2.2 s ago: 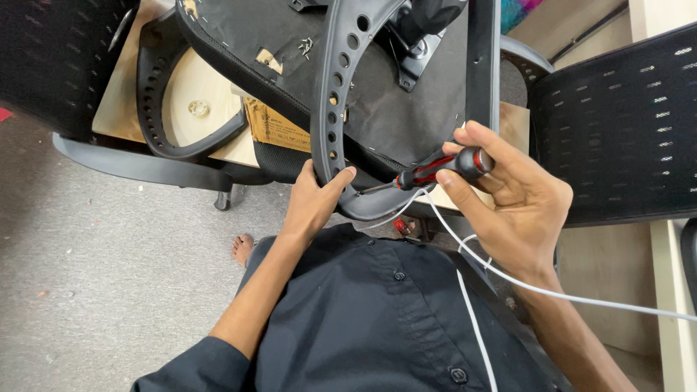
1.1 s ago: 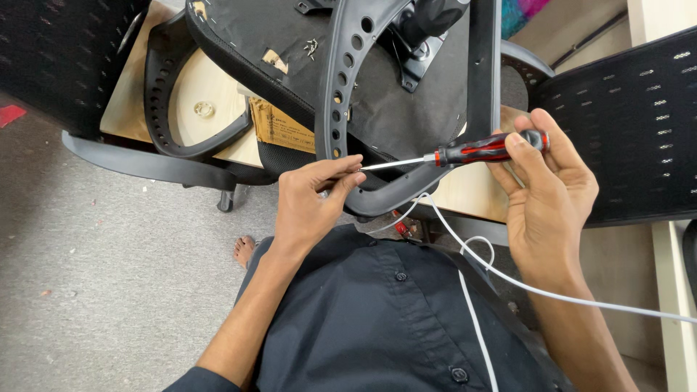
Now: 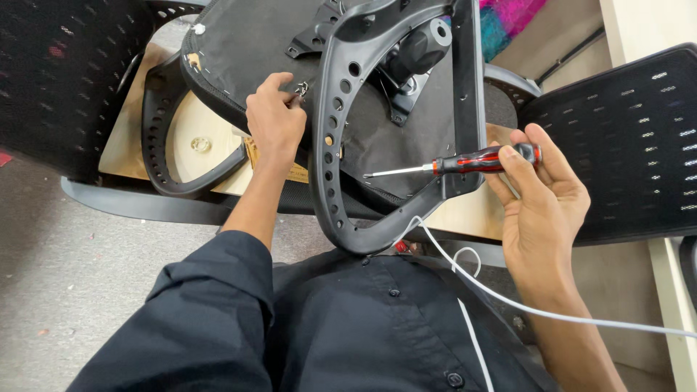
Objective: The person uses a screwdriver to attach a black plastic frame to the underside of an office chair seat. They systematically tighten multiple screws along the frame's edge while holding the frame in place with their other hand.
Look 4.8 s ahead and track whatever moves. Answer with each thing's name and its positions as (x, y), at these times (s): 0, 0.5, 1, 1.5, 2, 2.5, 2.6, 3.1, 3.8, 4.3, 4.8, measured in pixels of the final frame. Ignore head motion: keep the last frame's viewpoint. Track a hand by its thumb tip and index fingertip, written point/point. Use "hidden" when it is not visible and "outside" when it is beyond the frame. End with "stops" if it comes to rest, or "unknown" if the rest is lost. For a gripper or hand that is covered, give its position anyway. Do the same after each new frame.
red and black screwdriver: (460, 163) (455, 158) (415, 144) (405, 141) (405, 137) (400, 135) (396, 134) (402, 132) (396, 135) (405, 134) (405, 127)
black plastic armrest frame with holes: (338, 105) (338, 105) (331, 125) stops
left hand: (294, 99)/(289, 77) (295, 102)/(285, 83) (314, 141)/(313, 143) (343, 173)/(318, 149) stops
right hand: (514, 155)/(530, 127) (502, 150)/(521, 124) (438, 140)/(462, 114) (422, 138)/(445, 109) (421, 131)/(446, 102) (416, 138)/(425, 95) (414, 141)/(419, 92) (419, 127)/(437, 72) (409, 137)/(428, 92) (431, 122)/(442, 95) (425, 132)/(457, 85)

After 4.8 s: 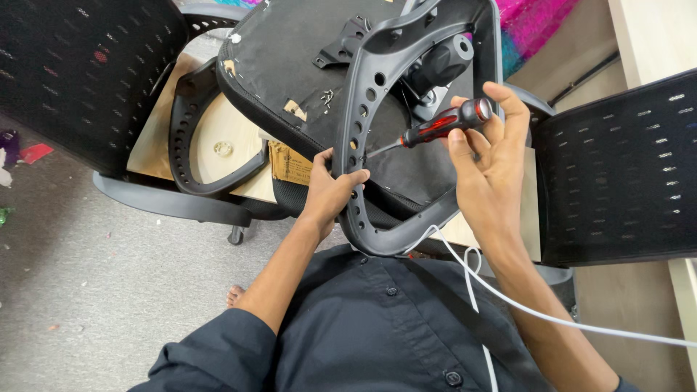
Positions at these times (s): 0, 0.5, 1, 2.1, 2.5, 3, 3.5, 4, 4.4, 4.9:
red and black screwdriver: (432, 130) (427, 133) (431, 134) (433, 133) (430, 133) (432, 133) (431, 134) (430, 133) (434, 139) (449, 139)
right hand: (452, 136)/(486, 92) (441, 129)/(469, 91) (450, 129)/(480, 82) (461, 138)/(482, 86) (448, 128)/(480, 84) (451, 128)/(481, 86) (459, 136)/(483, 87) (450, 133)/(481, 88) (449, 136)/(485, 91) (479, 134)/(509, 100)

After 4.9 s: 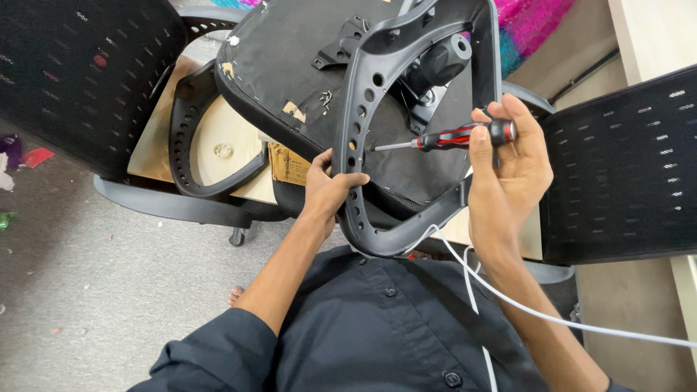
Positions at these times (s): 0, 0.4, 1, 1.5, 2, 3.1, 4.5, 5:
red and black screwdriver: (446, 139) (445, 157) (416, 144) (380, 158) (377, 160) (373, 154) (458, 137) (429, 127)
right hand: (477, 134)/(506, 99) (489, 126)/(500, 103) (389, 139)/(390, 139) (358, 162)/(362, 155) (358, 162)/(362, 155) (359, 163)/(364, 156) (482, 107)/(480, 100) (454, 107)/(457, 93)

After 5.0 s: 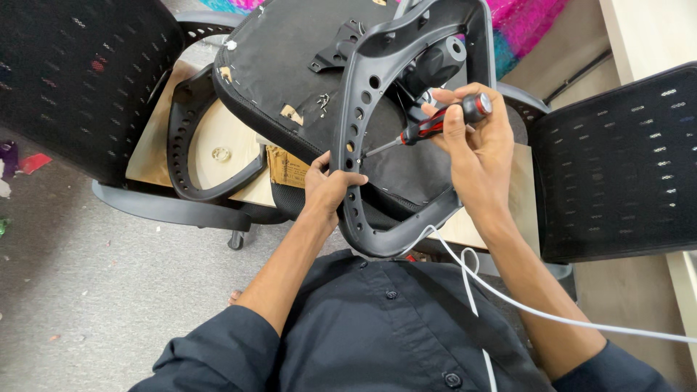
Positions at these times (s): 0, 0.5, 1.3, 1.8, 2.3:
red and black screwdriver: (429, 127) (425, 127) (424, 130) (419, 132) (418, 137)
right hand: (454, 108)/(456, 94) (443, 109)/(447, 93) (441, 113)/(446, 99) (430, 129)/(446, 81) (425, 129)/(446, 104)

